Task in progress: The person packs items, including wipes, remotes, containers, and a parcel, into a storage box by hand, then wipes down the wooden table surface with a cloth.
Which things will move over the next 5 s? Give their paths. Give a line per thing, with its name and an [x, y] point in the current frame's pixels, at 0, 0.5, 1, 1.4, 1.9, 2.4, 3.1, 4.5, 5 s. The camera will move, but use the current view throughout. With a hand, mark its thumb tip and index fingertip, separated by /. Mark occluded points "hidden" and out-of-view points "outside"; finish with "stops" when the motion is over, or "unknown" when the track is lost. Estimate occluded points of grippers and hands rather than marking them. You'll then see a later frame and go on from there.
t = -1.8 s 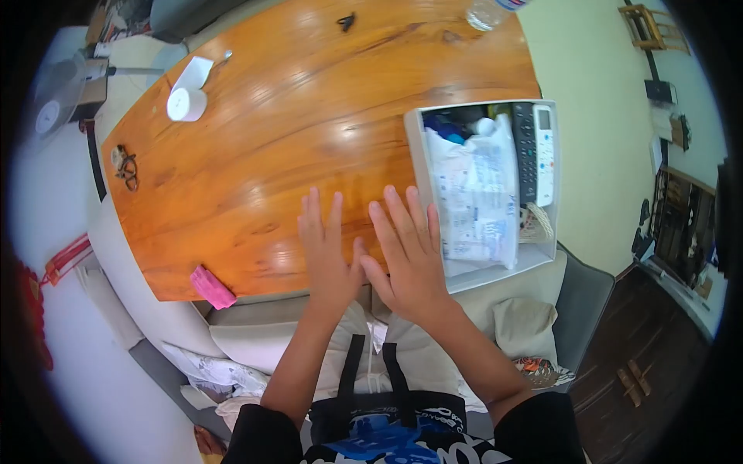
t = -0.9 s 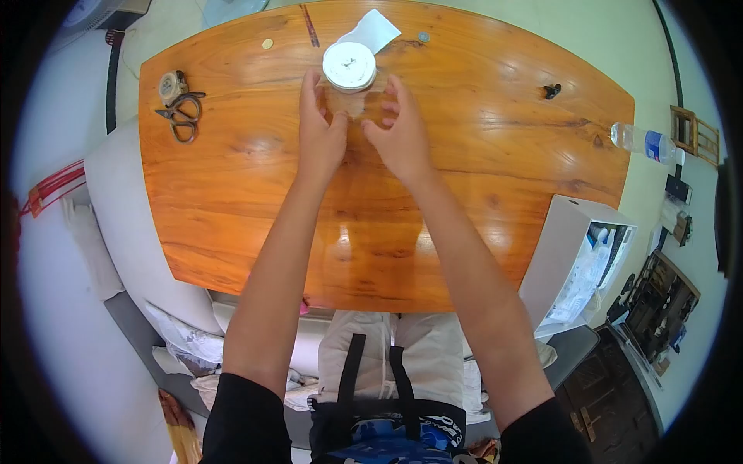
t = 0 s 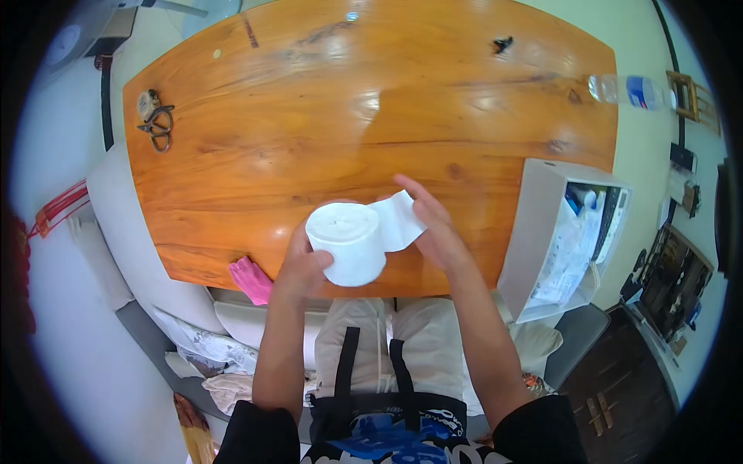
white toilet paper roll: [347, 242] [466, 245] [576, 282] [589, 300] [581, 299] stops
pink cloth: [252, 281] [252, 281] [252, 281] [252, 281] [252, 281] [252, 281] [252, 281] [383, 200] [395, 182]
left hand: [334, 254]/[346, 205] [469, 251]/[445, 215] [579, 318]/[578, 284] [584, 311]/[598, 289] [576, 308]/[594, 291] [573, 309]/[586, 301] [477, 260]/[478, 224] [328, 201]/[311, 184] [309, 201]/[287, 171]
right hand: [411, 200]/[397, 180] [489, 262]/[509, 229] [559, 299]/[598, 271] [573, 312]/[599, 295] [565, 308]/[592, 297] [569, 314]/[585, 307] [484, 282]/[504, 251] [390, 204]/[398, 182] [368, 202]/[365, 166]

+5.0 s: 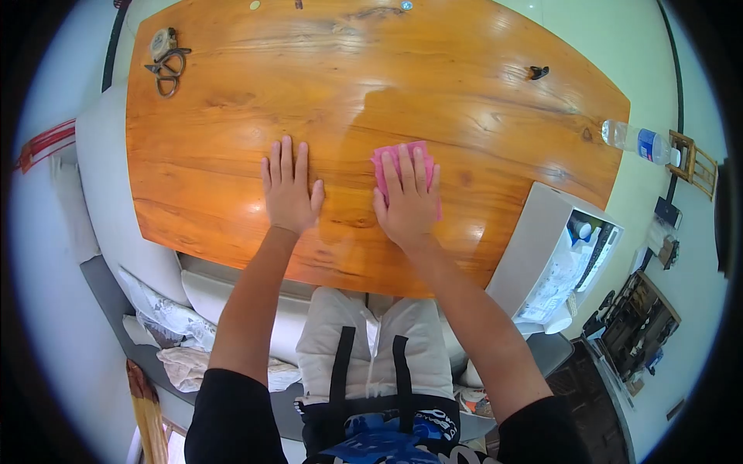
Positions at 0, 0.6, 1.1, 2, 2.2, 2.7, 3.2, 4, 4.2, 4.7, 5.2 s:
pink cloth: [405, 179] [407, 179] [374, 205] [434, 122] [434, 123] [396, 152] [370, 181] [399, 158] [381, 200] [379, 203] [365, 213]
left hand: [316, 179]/[300, 143] [319, 186]/[309, 148] stops
right hand: [379, 192]/[386, 155] [385, 191]/[389, 156] [356, 212]/[356, 178] [415, 121]/[435, 90] [415, 121]/[435, 90] [388, 158]/[387, 123] [389, 185]/[405, 146] [369, 179]/[387, 141] [364, 206]/[377, 170] [363, 217]/[371, 179] [348, 223]/[354, 187]

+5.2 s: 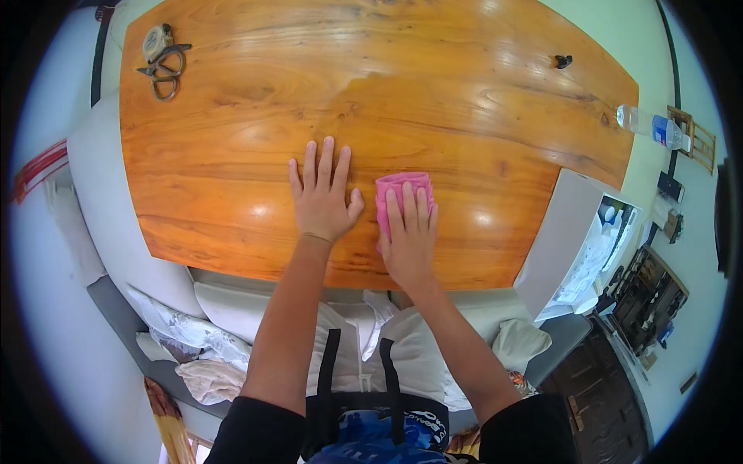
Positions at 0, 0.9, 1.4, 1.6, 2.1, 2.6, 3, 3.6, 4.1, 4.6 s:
pink cloth: [405, 210] [457, 142] [483, 154] [457, 198] [447, 201] [442, 212] [450, 239] [443, 249] [424, 254] [429, 267]
right hand: [385, 222]/[393, 184] [429, 156]/[451, 120] [460, 162]/[486, 131] [443, 205]/[458, 172] [432, 216]/[442, 180] [406, 223]/[443, 193] [425, 240]/[464, 220] [411, 253]/[446, 234] [391, 251]/[427, 239] [397, 264]/[436, 256]

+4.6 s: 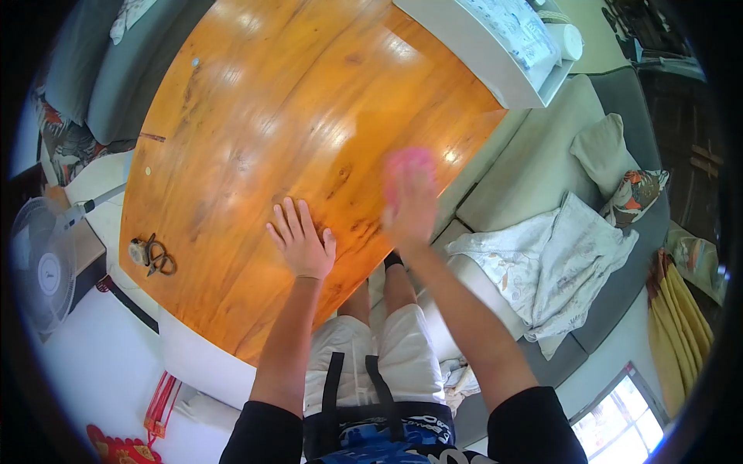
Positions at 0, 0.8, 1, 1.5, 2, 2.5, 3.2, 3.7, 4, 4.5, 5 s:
pink cloth: [410, 179] [389, 254] [437, 281] [470, 318] [399, 277] [380, 203] [395, 193] [430, 180] [426, 192] [355, 248] [377, 201]
left hand: [324, 230]/[299, 201] [360, 224]/[347, 189] [428, 253]/[422, 227] [470, 308]/[456, 290] [309, 257]/[293, 230] [319, 207]/[313, 174] stops
right hand: [390, 204]/[401, 166] [399, 252]/[386, 233] [465, 276]/[441, 247] [497, 323]/[487, 299] [380, 308]/[398, 277] [355, 216]/[367, 184] [369, 201]/[382, 172] [402, 183]/[426, 158] [404, 192]/[422, 165] [341, 263]/[339, 237] [430, 206]/[440, 179]

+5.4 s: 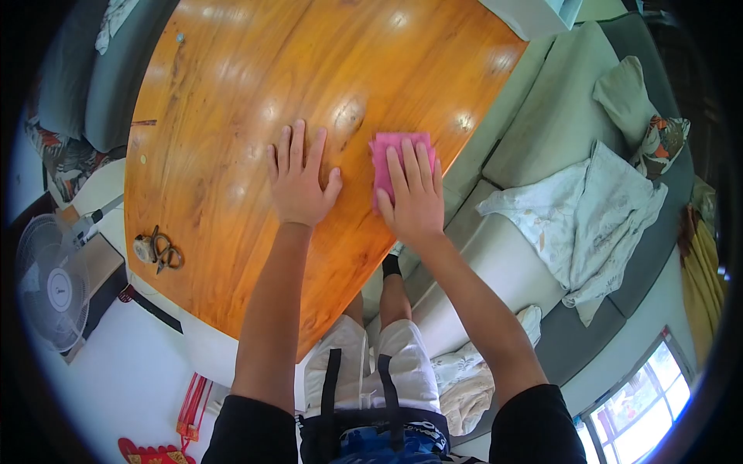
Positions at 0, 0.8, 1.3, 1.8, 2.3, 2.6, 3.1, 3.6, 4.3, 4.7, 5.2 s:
pink cloth: [404, 171] [432, 56] [420, 61] [379, 177] [443, 116] [445, 112] [475, 85] [486, 81] [458, 94] [406, 70] [415, 54]
right hand: [382, 188]/[393, 148] [410, 66]/[421, 31] [392, 76]/[407, 39] [381, 208]/[368, 170] [482, 122]/[499, 98] [417, 126]/[430, 82] [445, 92]/[465, 59] [465, 78]/[489, 52] [430, 93]/[453, 60] [375, 80]/[378, 40] [393, 52]/[396, 25]

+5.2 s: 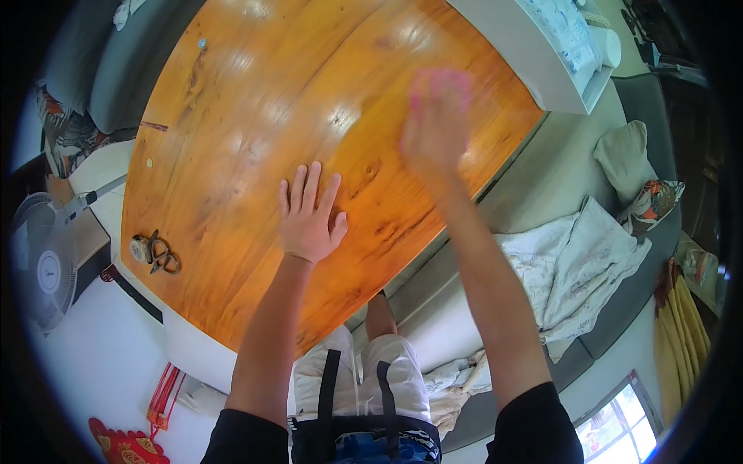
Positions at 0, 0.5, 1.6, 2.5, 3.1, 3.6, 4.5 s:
pink cloth: [438, 110] [380, 127] [406, 192] [390, 191] [424, 191] [446, 201] [457, 183]
right hand: [418, 107]/[426, 79] [359, 147]/[349, 109] [376, 208]/[395, 170] [452, 206]/[462, 178] [411, 203]/[423, 166] [431, 206]/[451, 174] [437, 187]/[462, 159]

